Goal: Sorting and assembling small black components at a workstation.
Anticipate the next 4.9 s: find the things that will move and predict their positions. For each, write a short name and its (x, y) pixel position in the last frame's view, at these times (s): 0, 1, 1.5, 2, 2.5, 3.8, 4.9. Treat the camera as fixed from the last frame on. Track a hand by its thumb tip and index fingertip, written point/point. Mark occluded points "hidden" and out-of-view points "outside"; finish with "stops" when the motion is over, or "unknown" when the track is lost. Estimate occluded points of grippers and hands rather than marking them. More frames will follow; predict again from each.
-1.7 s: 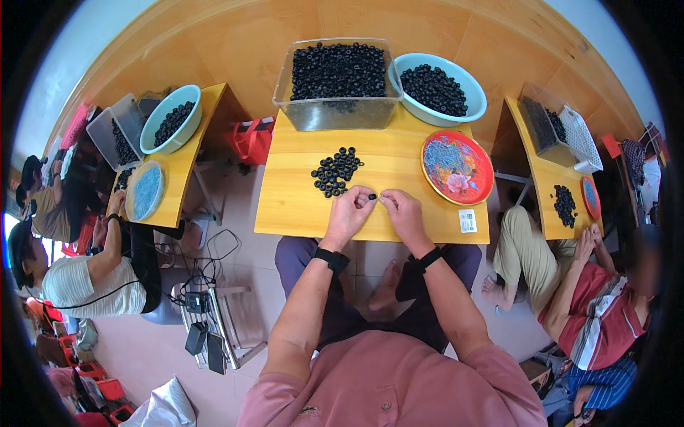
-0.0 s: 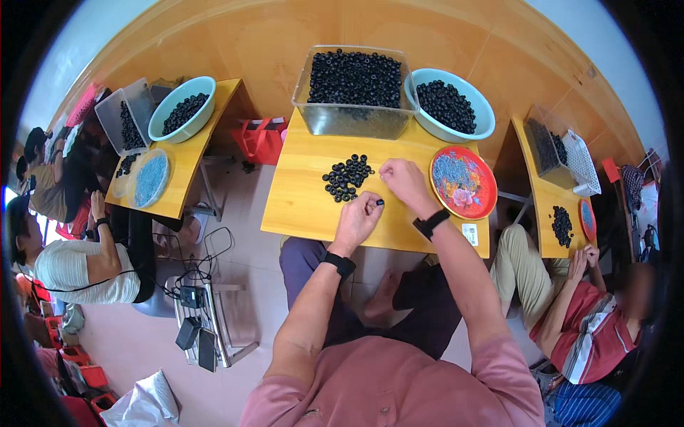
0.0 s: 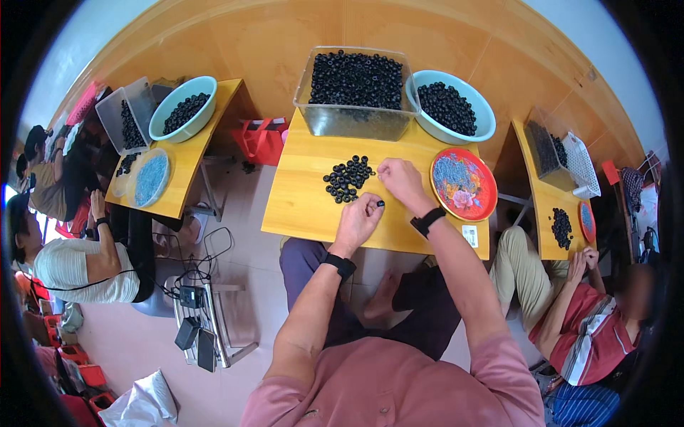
small black plastic wheel: hidden (395, 200) (389, 205) (389, 205) (381, 200) (390, 212) (393, 212)
left hand: (382, 206)/(378, 202) (383, 209)/(381, 202) (384, 210)/(381, 202) (386, 209)/(382, 203) (381, 204)/(378, 203) (393, 218)/(385, 206) (395, 222)/(383, 208)
right hand: (382, 174)/(381, 173) (397, 203)/(397, 200) (393, 206)/(393, 201) (394, 203)/(392, 202) (387, 203)/(387, 204) (393, 211)/(392, 209) (392, 210)/(391, 206)

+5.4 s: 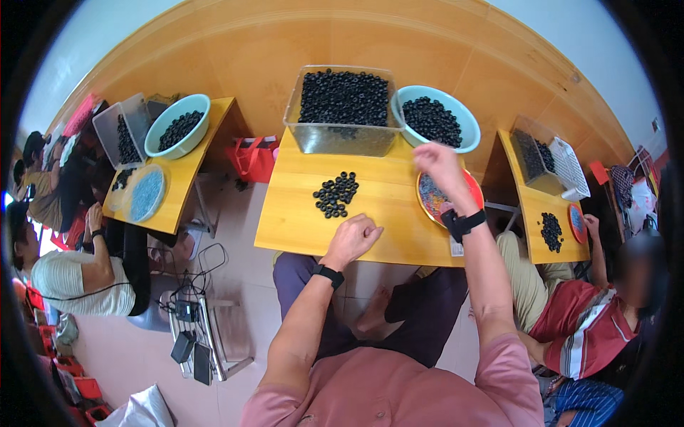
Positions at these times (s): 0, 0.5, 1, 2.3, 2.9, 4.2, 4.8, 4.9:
small black plastic wheel: hidden (355, 204) (379, 213) (370, 223) (365, 219) (371, 223) stops
left hand: (378, 230)/(370, 233) (381, 232)/(370, 236) (376, 218)/(370, 213) (371, 228)/(368, 223) stops
right hand: (418, 161)/(415, 155) (360, 206)/(356, 201) (381, 216)/(383, 211) (437, 203)/(435, 202) (401, 217)/(401, 212) (380, 224)/(380, 223) stops

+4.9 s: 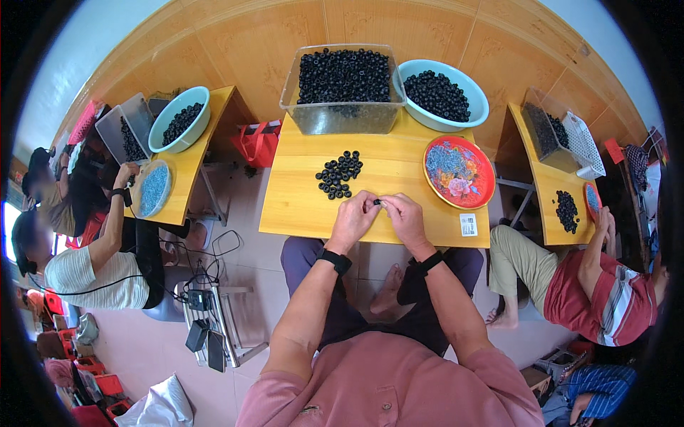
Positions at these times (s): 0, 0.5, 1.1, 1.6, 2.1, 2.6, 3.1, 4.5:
small black plastic wheel: (376, 202) (378, 203) (381, 202) (388, 210) (385, 204) (382, 202) stops
small black plastic wheel: hidden hidden hidden (362, 176) (385, 180) (390, 200) (383, 202) (381, 200)
left hand: (379, 205)/(374, 200) (381, 207)/(375, 202) (383, 207)/(379, 202) (388, 215)/(385, 208) (385, 209)/(382, 203) (382, 207)/(380, 199) stops
right hand: (385, 203)/(383, 199) (386, 203)/(384, 200) (388, 201)/(389, 201) (366, 175)/(361, 173) (388, 184)/(388, 181) (392, 200)/(392, 195) (388, 204)/(388, 200) (385, 198)/(383, 191)

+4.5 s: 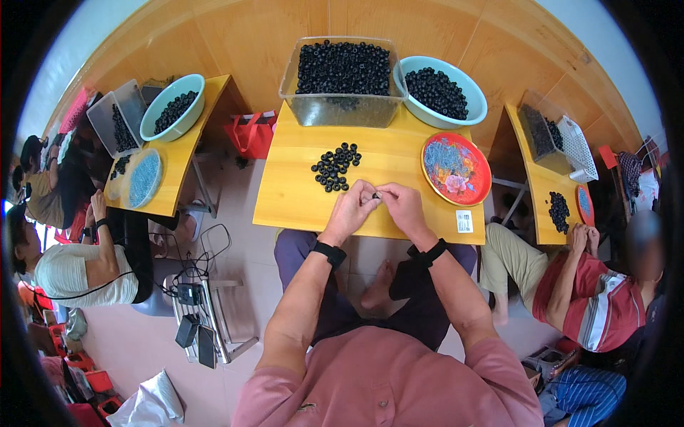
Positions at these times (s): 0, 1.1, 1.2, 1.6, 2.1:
small black plastic wheel: (375, 195) (373, 207) (372, 208) (376, 204) (399, 198)
small black plastic wheel: (377, 194) hidden hidden hidden (400, 198)
left hand: (377, 200)/(370, 194) (380, 210)/(369, 207) (379, 211)/(369, 207) (380, 209)/(371, 206) (387, 210)/(375, 204)
right hand: (382, 192)/(379, 185) (376, 204)/(377, 204) (375, 205)/(377, 204) (378, 203)/(380, 202) (400, 197)/(396, 195)

